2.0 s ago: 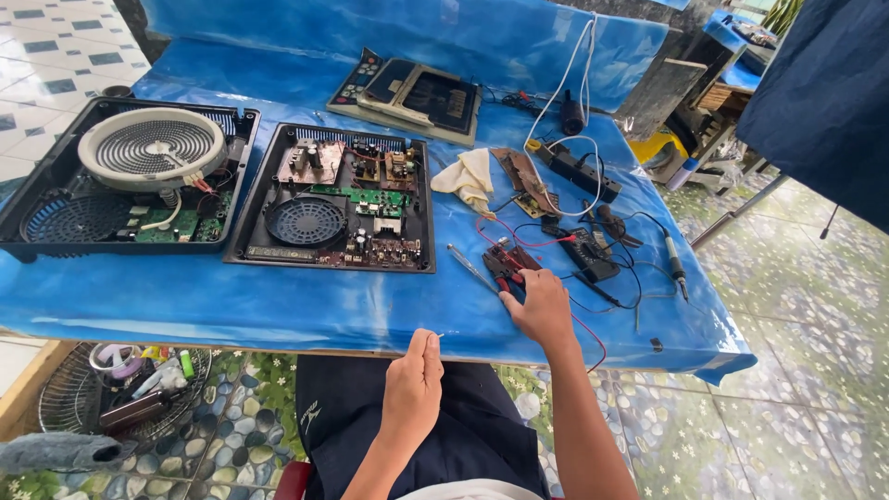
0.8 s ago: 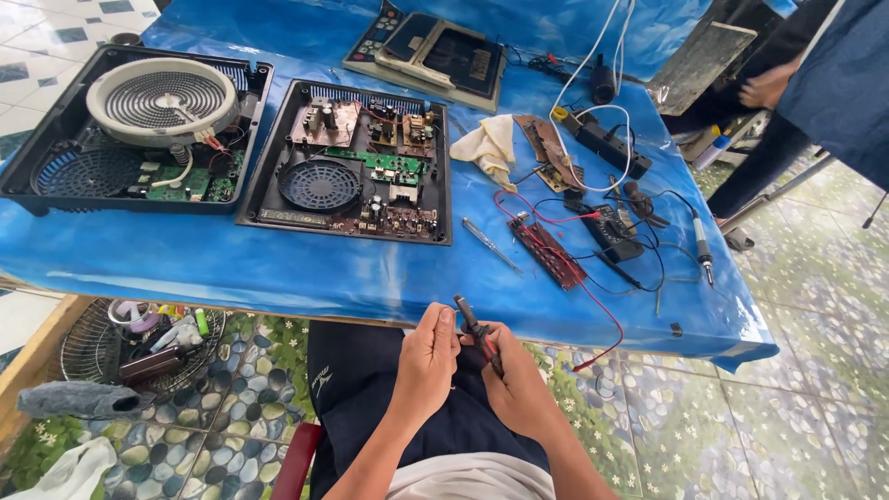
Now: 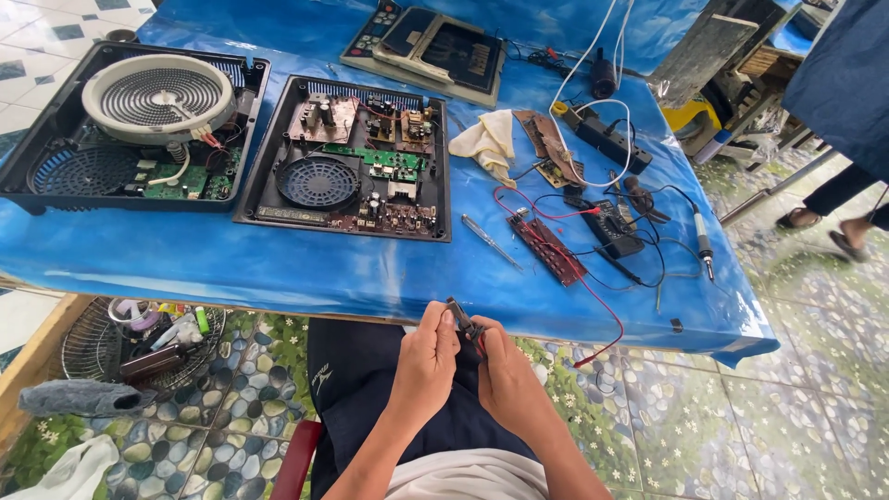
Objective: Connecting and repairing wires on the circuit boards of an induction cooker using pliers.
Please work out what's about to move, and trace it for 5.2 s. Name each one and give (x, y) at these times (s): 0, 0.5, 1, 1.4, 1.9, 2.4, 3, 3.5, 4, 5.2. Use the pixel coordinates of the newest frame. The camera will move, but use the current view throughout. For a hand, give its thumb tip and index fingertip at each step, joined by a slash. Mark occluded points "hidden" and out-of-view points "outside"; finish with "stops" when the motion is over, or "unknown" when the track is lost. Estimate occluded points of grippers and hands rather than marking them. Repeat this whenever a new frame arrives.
red and black pliers: (472, 335) (486, 334) (477, 339) (476, 338) (483, 341) (488, 341) (482, 345) (485, 352) (494, 360) (489, 345)
left hand: (452, 318)/(453, 339) (457, 322)/(463, 340) (451, 322)/(453, 335) (452, 323)/(455, 343) (465, 330)/(465, 343) (465, 333)/(465, 341) (460, 335)/(453, 352) (463, 342)/(458, 358) (482, 360)/(463, 380) (489, 349)/(464, 379)
right hand: (485, 357)/(477, 341) (494, 355)/(486, 354) (489, 360)/(488, 361) (487, 357)/(484, 358) (488, 363)/(487, 367) (490, 363)/(490, 365) (491, 367)/(490, 367) (482, 367)/(482, 359) (483, 370)/(473, 375) (488, 350)/(474, 367)

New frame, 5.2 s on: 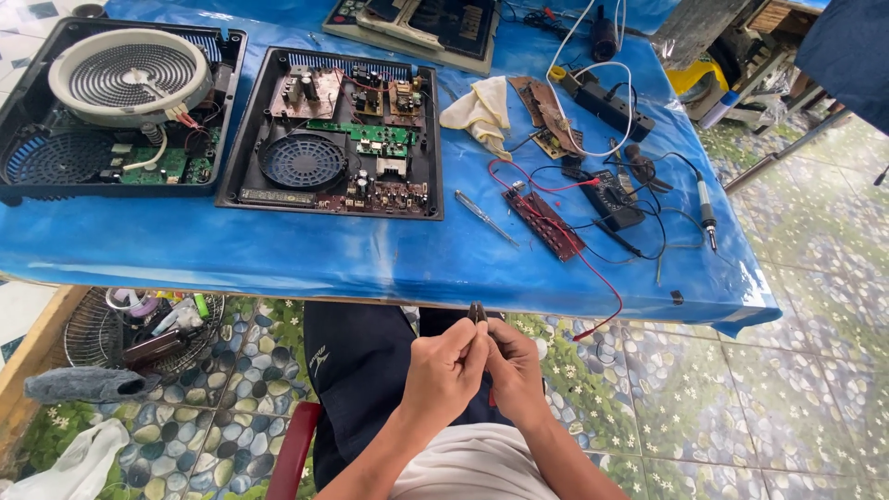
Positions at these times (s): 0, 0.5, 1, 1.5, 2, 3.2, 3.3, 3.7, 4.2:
red and black pliers: (481, 328) (516, 317) (526, 241) (529, 239) (518, 238) stops
left hand: (481, 332)/(456, 363) (550, 451)/(541, 465) (465, 312)/(484, 335) (457, 311)/(462, 342) (465, 320)/(471, 346) (470, 314)/(476, 349) (469, 313)/(478, 348) (462, 305)/(464, 343) (464, 303)/(461, 342)
right hand: (481, 332)/(467, 350) (518, 288)/(502, 300) (517, 231)/(519, 219) (508, 238)/(504, 231) (482, 320)/(477, 314) (488, 308)/(482, 320) (489, 307)/(481, 315) (484, 314)/(476, 312) (475, 314)/(476, 312)

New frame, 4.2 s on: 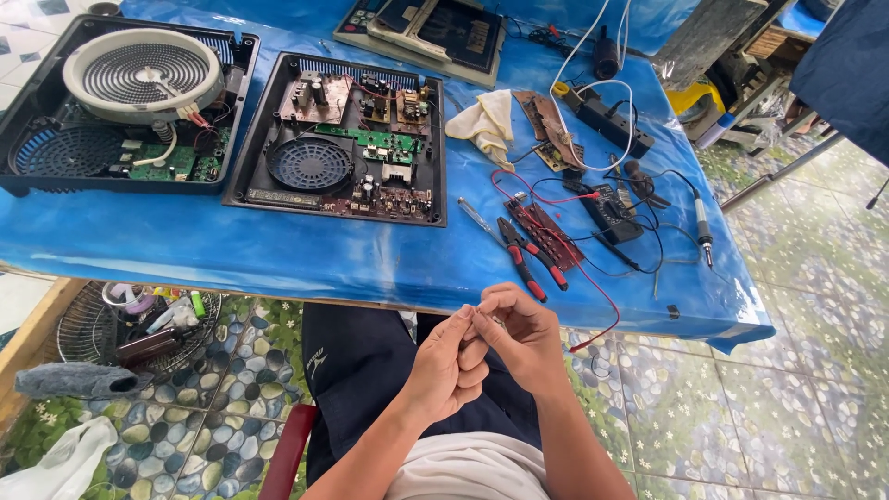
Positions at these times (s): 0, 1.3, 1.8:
short thin wire: (474, 310) (463, 261) (432, 213)
left hand: (467, 305)/(462, 344) (448, 283)/(441, 302) (407, 244)/(407, 258)
right hand: (478, 316)/(478, 314) (481, 237)/(476, 226) (440, 193)/(432, 183)

